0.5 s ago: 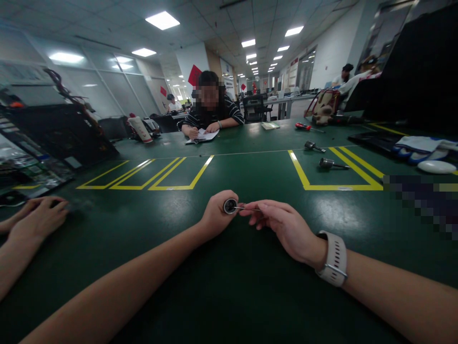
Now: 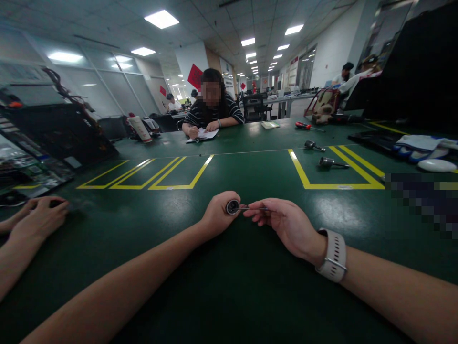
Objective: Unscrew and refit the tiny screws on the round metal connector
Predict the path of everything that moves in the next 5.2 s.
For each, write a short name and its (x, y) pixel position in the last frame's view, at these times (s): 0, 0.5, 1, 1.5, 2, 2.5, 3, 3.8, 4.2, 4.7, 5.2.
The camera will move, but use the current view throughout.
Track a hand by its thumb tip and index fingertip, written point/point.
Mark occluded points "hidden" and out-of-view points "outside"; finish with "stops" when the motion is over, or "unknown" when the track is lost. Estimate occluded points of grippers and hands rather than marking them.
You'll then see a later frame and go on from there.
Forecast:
purple-handled screwdriver: (263, 209) (263, 211) (261, 210) (263, 217) (260, 218) (263, 223) (263, 221) (260, 214) (263, 218) (252, 212) (265, 216)
right hand: (263, 202)/(249, 207) (267, 202)/(256, 211) (263, 203)/(250, 210) (252, 214)/(241, 218) (248, 218)/(239, 216) (251, 220)/(243, 231) (251, 217)/(242, 224) (254, 211)/(245, 220) (252, 215)/(243, 221) (258, 206)/(250, 214) (252, 214)/(244, 222)

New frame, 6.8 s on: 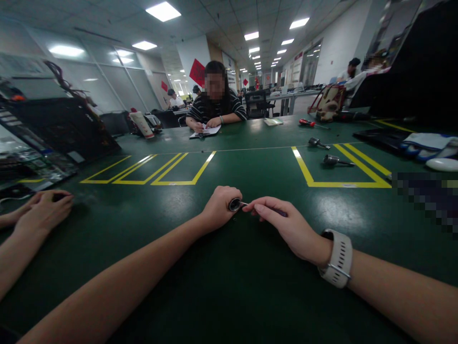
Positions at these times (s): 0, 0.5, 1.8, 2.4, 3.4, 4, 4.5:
purple-handled screwdriver: (266, 208) (269, 211) (271, 213) (261, 216) (266, 210) (253, 207) (252, 206)
right hand: (255, 206)/(244, 208) (260, 206)/(249, 213) (260, 206)/(253, 218) (251, 217)/(243, 219) (256, 207)/(245, 212) (257, 204)/(248, 211) (260, 204)/(250, 210)

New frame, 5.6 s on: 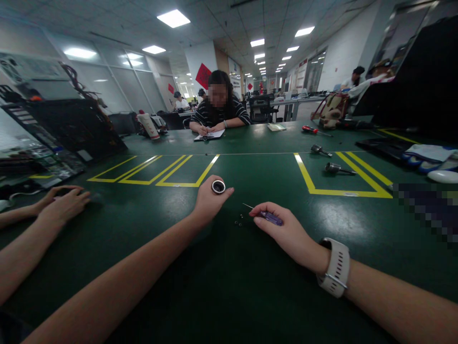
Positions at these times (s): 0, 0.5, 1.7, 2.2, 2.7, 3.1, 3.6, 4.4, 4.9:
round metal connector: (218, 187) (189, 186) (244, 235) (244, 235) (245, 238) (245, 242) (242, 245) (239, 233) (241, 231)
purple-handled screwdriver: (264, 214) (226, 229) (299, 255) (309, 263) (292, 284) (283, 284) (277, 293) (301, 255) (307, 272)
tiny dark screw: (241, 216) (241, 216) (241, 216) (246, 230) (252, 247) hidden hidden hidden hidden
tiny dark screw: (236, 223) (236, 223) (236, 223) (236, 223) (236, 223) (236, 223) (236, 223) (236, 223) (265, 274)
left hand: (233, 189)/(224, 187) (205, 179)/(199, 183) (247, 246)/(252, 223) (245, 246)/(251, 224) (248, 249)/(252, 227) (250, 250)/(254, 232) (247, 245)/(252, 236) (246, 240)/(244, 222) (247, 240)/(243, 220)
right hand: (255, 219)/(250, 216) (222, 240)/(216, 231) (285, 238)/(297, 268) (278, 248)/(300, 285) (281, 289)/(276, 296) (278, 292)/(259, 282) (275, 284)/(261, 291) (289, 233)/(296, 266) (284, 252)/(299, 291)

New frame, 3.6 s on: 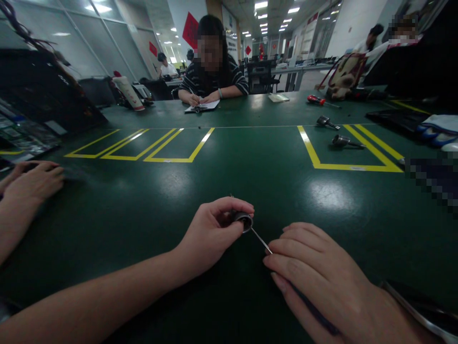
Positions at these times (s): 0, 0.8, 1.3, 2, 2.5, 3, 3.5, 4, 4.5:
round metal connector: (243, 223) (240, 209) (242, 207) (248, 213) (252, 222) (250, 222) (251, 219) (250, 222) (248, 223)
purple-handled screwdriver: (292, 281) (320, 234) (330, 255) (308, 267) (308, 272) (307, 277) (303, 272) (304, 273) (304, 277)
tiny dark screw: (271, 255) (271, 255) (272, 256) (253, 215) hidden hidden hidden hidden hidden
left hand: (249, 224)/(256, 213) (247, 218)/(245, 197) (250, 218)/(243, 195) (254, 222)/(255, 202) (258, 229)/(262, 212) (252, 226)/(260, 208) (255, 226)/(259, 204) (253, 221)/(259, 209) (250, 220)/(259, 208)
right hand: (290, 271)/(271, 278) (304, 208)/(312, 247) (299, 232)/(317, 276) (299, 272)/(288, 278) (293, 271)/(285, 280) (293, 272)/(286, 288) (289, 271)/(282, 280) (289, 269)/(280, 276) (294, 270)/(281, 283)

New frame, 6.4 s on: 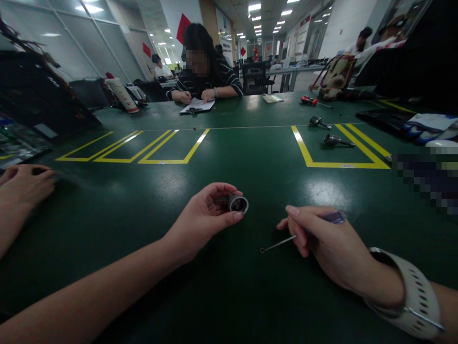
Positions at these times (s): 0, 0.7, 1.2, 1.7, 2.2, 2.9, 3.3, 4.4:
round metal connector: (238, 204) (235, 201) (240, 212) (240, 220) stops
purple-handled screwdriver: (306, 231) (314, 263) (290, 254) (286, 260) (288, 265) (285, 267) (286, 267) (285, 273)
tiny dark screw: (262, 250) (251, 233) (239, 211) hidden hidden hidden hidden hidden
left hand: (245, 216)/(238, 194) (239, 205)/(239, 187) (245, 218)/(245, 200) (243, 219)/(248, 205) stops
right hand: (286, 205)/(301, 245) (296, 248)/(298, 283) (278, 262)/(271, 262) (272, 265)/(265, 265) (271, 267)/(261, 268) (271, 269)/(267, 278) (272, 266)/(268, 278) (270, 269)/(264, 278)

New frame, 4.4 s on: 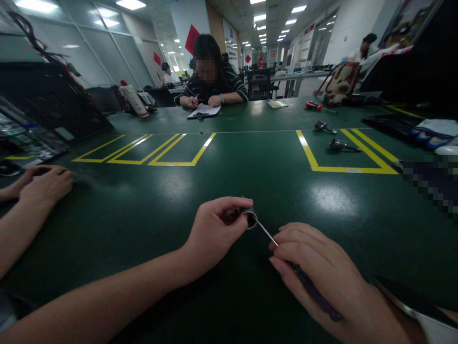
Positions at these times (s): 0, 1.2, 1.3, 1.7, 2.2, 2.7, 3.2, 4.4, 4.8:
round metal connector: (248, 219) (246, 216) (244, 209) (242, 185) (240, 184) (241, 189) stops
purple-handled screwdriver: (295, 268) (295, 270) (299, 266) (299, 209) (287, 193) (283, 195) (281, 199) (275, 194) (275, 196)
left hand: (250, 217)/(254, 205) (250, 217)/(252, 204) (250, 217)/(252, 200) (239, 191)/(245, 179) (254, 189)/(247, 187) (251, 189)/(245, 192) (248, 190)/(245, 193) (252, 194)/(246, 195) (252, 193)/(245, 194)
right hand: (281, 264)/(275, 271) (283, 266)/(273, 272) (284, 265)/(275, 267) (278, 204)/(279, 212) (276, 188)/(270, 196) (273, 191)/(266, 197) (269, 194)/(261, 196) (275, 189)/(267, 191) (274, 190)/(262, 191)

